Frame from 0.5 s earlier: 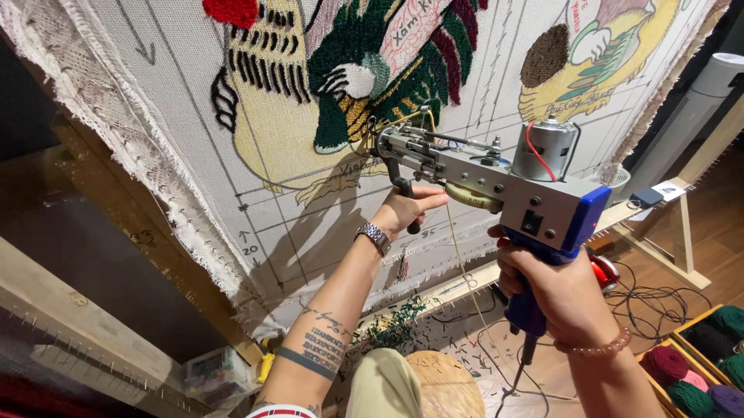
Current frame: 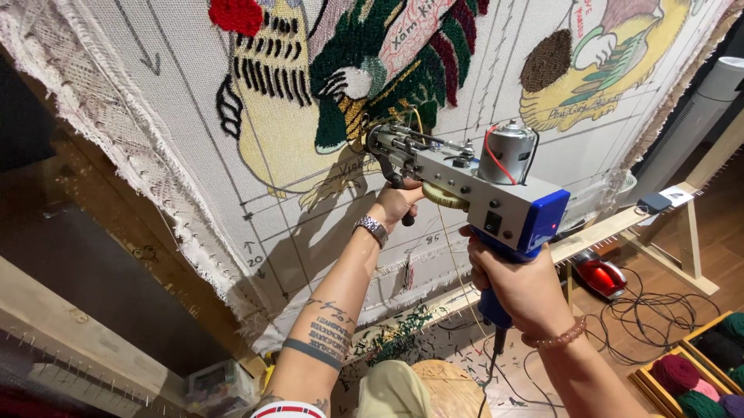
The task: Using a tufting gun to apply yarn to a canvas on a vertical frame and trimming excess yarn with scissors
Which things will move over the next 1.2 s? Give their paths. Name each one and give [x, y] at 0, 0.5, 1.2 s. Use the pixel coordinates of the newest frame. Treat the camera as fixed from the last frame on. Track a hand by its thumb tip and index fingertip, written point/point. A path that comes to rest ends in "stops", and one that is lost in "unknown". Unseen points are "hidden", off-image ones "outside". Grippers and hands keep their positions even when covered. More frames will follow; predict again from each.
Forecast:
silver and blue tufting gun: [482, 192] [473, 189] [499, 201]
right hand: [469, 249]/[465, 239] [457, 239]/[457, 228] [481, 249]/[472, 235]

